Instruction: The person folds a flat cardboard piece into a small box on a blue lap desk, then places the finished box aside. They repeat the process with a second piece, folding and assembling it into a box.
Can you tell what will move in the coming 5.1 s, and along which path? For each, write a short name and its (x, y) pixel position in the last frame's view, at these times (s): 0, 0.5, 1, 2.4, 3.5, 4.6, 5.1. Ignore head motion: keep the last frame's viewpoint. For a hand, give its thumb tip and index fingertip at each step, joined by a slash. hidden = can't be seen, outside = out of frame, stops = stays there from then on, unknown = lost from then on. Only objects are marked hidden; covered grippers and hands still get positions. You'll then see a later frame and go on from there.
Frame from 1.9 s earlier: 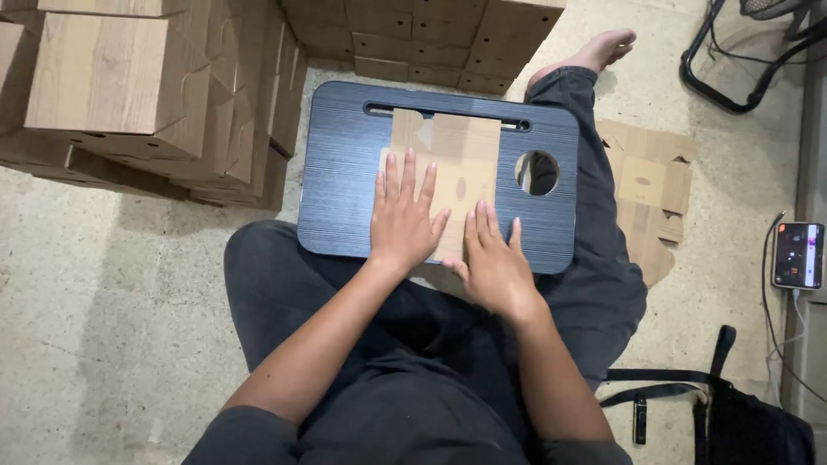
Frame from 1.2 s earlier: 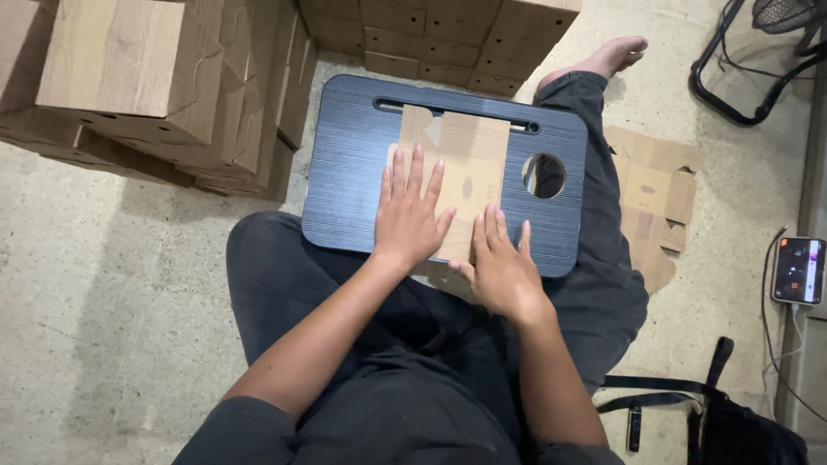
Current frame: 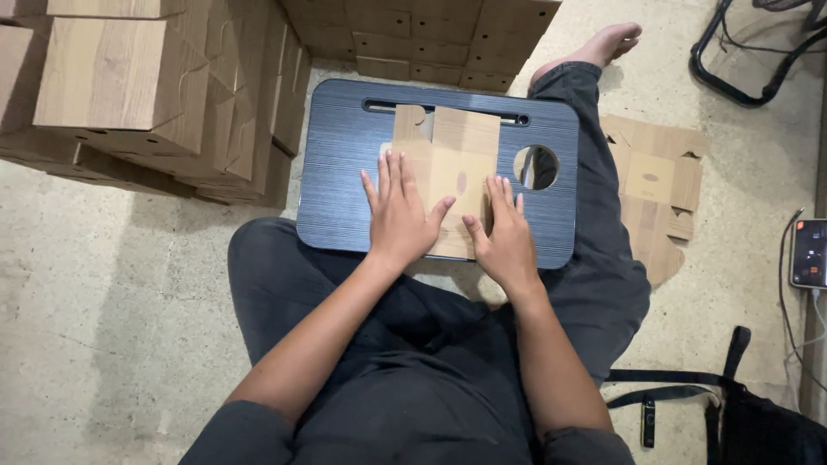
left hand: (455, 202)/(405, 157) (503, 204)/(490, 170) (373, 181)/(334, 152) (467, 198)/(439, 156) (461, 268)/(420, 201) (459, 226)/(421, 179) (452, 228)/(417, 177)
right hand: (462, 215)/(489, 176) (507, 204)/(481, 188) (514, 199)/(530, 183) (452, 227)/(452, 185) (443, 225)/(450, 184) stops

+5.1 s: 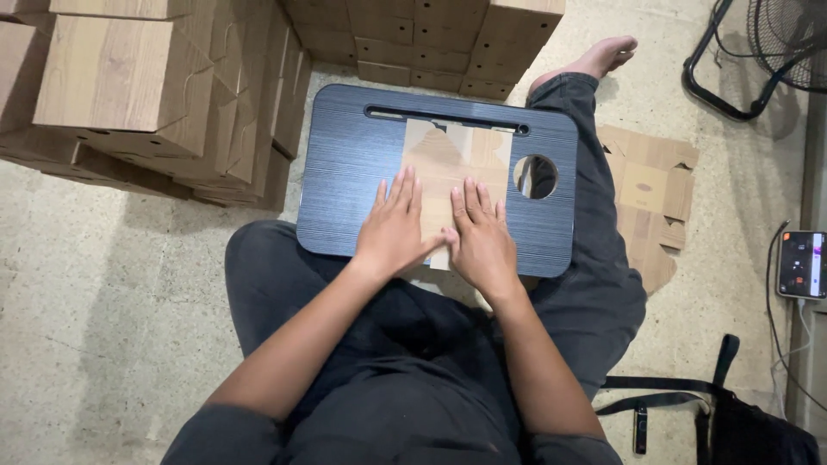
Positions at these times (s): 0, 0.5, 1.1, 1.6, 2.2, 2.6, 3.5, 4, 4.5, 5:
die-cut cardboard box blank with wood-grain print: (455, 189) (452, 193) (457, 193) (417, 197) (412, 193) stops
left hand: (453, 235)/(417, 183) (446, 277)/(415, 222) (430, 247)/(413, 190) (427, 244)/(433, 211) (480, 263)/(489, 220) (480, 269)/(489, 225) (478, 282)/(488, 232) (466, 280)/(484, 228) (440, 230)/(441, 201) (438, 219)/(413, 172)
right hand: (443, 231)/(452, 190) (444, 231)/(451, 191) (473, 243)/(496, 182) (531, 217)/(525, 193) (506, 238)/(511, 214) (496, 229)/(534, 179) (497, 235)/(534, 176) (511, 235)/(502, 218) (503, 237)/(497, 229) (455, 234)/(491, 212)

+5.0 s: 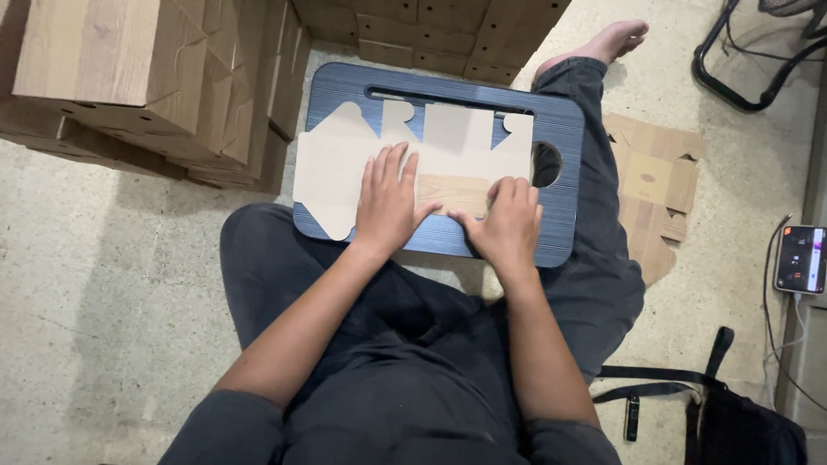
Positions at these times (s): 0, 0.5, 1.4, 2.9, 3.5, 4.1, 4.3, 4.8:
die-cut cardboard box blank with wood-grain print: (415, 174) (415, 172) (435, 185) (457, 179) (461, 183) (470, 191) (483, 191) (486, 188)
left hand: (438, 205)/(414, 156) (440, 209)/(417, 155) (428, 258)/(422, 194) (427, 212)/(418, 168) (422, 224)/(412, 182) (407, 263)/(421, 209) (412, 219)/(409, 177) (424, 214)/(416, 171)
right hand: (455, 220)/(493, 199) (454, 216)/(497, 184) (486, 225)/(516, 198) (444, 217)/(473, 206) (454, 224)/(477, 214) (468, 229)/(457, 230) (477, 226)/(468, 227) (434, 223)/(471, 220)

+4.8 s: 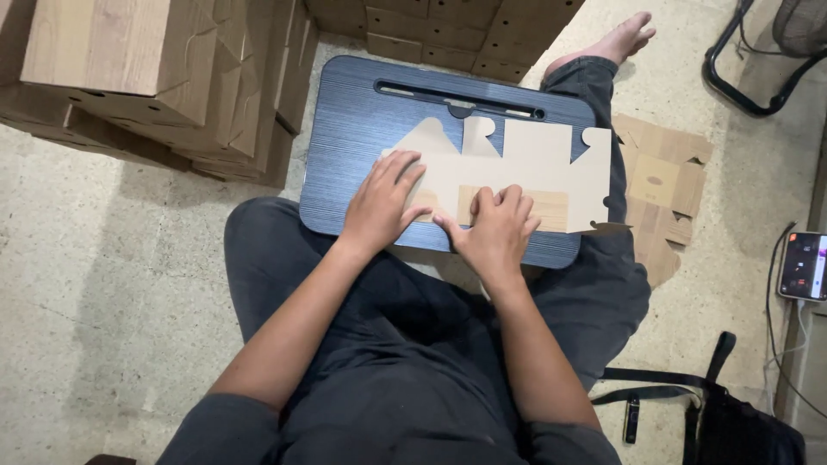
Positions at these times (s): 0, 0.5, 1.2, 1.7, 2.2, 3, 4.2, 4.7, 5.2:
die-cut cardboard box blank with wood-grain print: (495, 187) (496, 185) (495, 185) (488, 182) (446, 194) (432, 179) (423, 174) stops
left hand: (431, 211)/(424, 168) (420, 218)/(406, 163) (423, 223)/(405, 169) (413, 238)/(396, 195) (435, 230)/(453, 202) (464, 216)/(438, 170) (465, 238)/(470, 199) (468, 243)/(468, 201) (460, 265)/(468, 202)
right hand: (441, 221)/(479, 218) (440, 220)/(479, 215) (437, 224)/(476, 216) (446, 234)/(483, 176) (469, 229)/(471, 228) (479, 259)/(493, 203) (522, 209)/(561, 171) (496, 206)/(539, 164) (475, 206)/(512, 162)

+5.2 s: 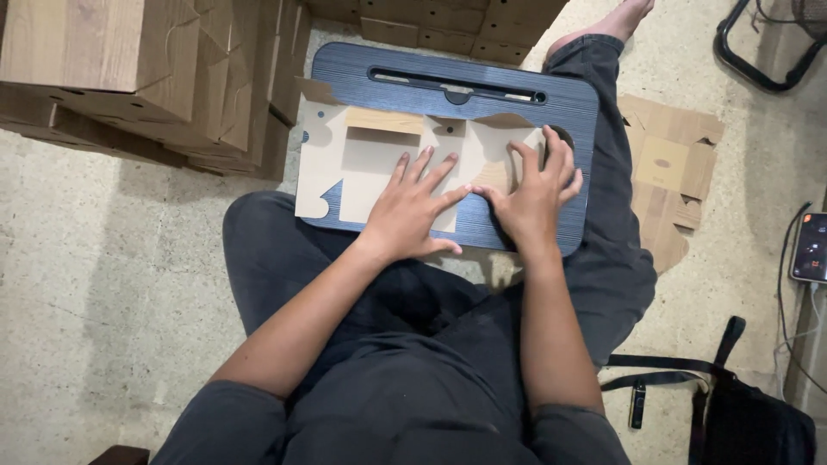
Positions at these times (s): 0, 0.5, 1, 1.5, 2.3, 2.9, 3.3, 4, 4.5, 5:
die-cut cardboard box blank with wood-grain print: (421, 160) (423, 173) (420, 164) (419, 162) (418, 161) (448, 170) (469, 174) (485, 171) stops
left hand: (459, 256)/(467, 191) (449, 254)/(454, 187) (438, 199)/(423, 151) (432, 193)/(410, 149) (425, 189)/(415, 146) (432, 233)/(429, 183) (420, 209)/(429, 183) (424, 194)/(413, 158) (432, 193)/(412, 157) (427, 194)/(420, 162)
right hand: (475, 195)/(512, 149) (497, 203)/(499, 175) (492, 191)/(499, 187) (441, 195)/(475, 190) (451, 197)/(472, 185) (476, 208)/(500, 196) (491, 210)/(478, 210) (455, 207)/(489, 189) (443, 200)/(483, 184) (454, 194)/(489, 176)

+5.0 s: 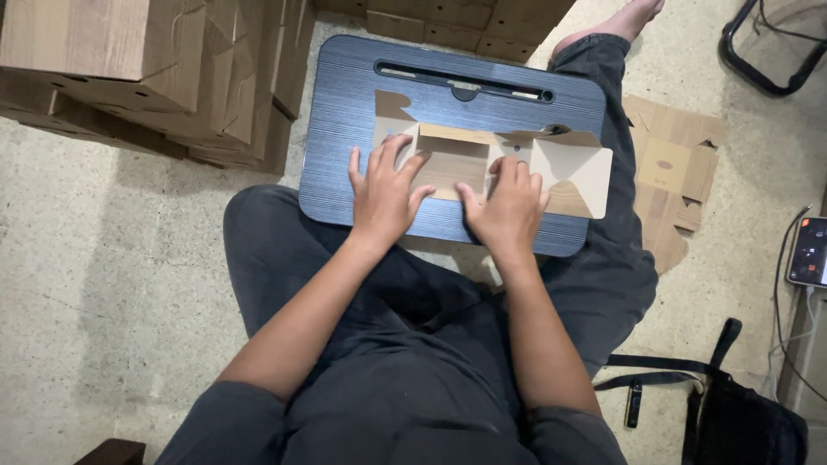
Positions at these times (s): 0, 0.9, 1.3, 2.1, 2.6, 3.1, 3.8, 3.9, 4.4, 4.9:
die-cut cardboard box blank with wood-grain print: (492, 168) (492, 167) (491, 166) (515, 168) (537, 175) (537, 175) (538, 174) (538, 174) (537, 174) (512, 167)
left hand: (432, 191)/(426, 158) (428, 194)/(421, 152) (431, 194)/(424, 153) (415, 238)/(427, 197) (437, 191)/(429, 155) (439, 201)/(429, 157) (431, 200)/(428, 157) (424, 197)/(426, 157) (435, 202)/(425, 160) (398, 190)/(394, 179)
right hand: (458, 191)/(494, 174) (466, 197)/(496, 170) (453, 196)/(491, 168) (490, 212)/(467, 206) (447, 200)/(491, 202) (450, 202)/(486, 199) (449, 202)/(481, 197) (454, 204)/(478, 199) (464, 204)/(478, 198) (491, 202)/(511, 170)

